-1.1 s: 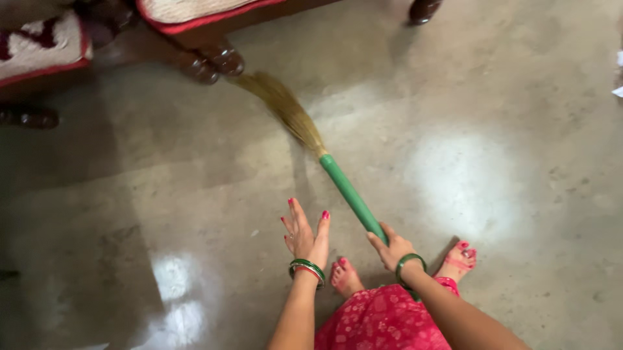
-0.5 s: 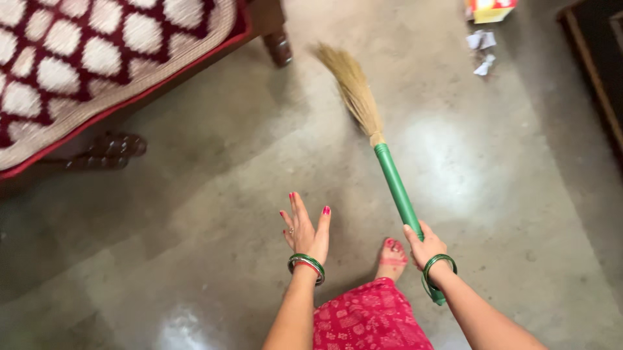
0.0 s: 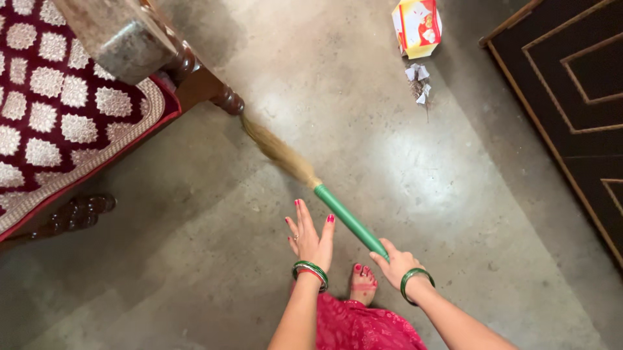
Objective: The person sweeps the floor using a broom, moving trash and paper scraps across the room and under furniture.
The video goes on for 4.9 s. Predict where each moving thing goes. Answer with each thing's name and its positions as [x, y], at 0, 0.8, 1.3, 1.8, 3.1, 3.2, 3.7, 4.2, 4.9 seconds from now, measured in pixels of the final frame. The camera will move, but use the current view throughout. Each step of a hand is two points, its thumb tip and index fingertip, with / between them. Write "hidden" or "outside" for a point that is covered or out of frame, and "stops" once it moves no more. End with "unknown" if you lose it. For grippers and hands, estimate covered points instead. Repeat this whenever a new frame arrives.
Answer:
grass broom with green handle: [322, 192] [297, 129] [280, 142] [333, 116] [285, 243] [248, 216] [175, 170] [223, 108] [247, 85]
left hand: [332, 219]/[298, 200] [289, 181]/[261, 161] [292, 172]/[266, 153] [299, 169]/[272, 149] [287, 229]/[258, 221] [267, 230]/[239, 223] [202, 206]/[174, 209] [228, 205]/[202, 212] [221, 184]/[196, 185]
right hand: [373, 253]/[384, 237] [337, 190]/[349, 183] [317, 209]/[328, 202] [355, 196]/[367, 188] [336, 259]/[335, 240] [313, 242]/[316, 225] [256, 233]/[256, 207] [222, 122]/[228, 123] [256, 152]/[264, 146]

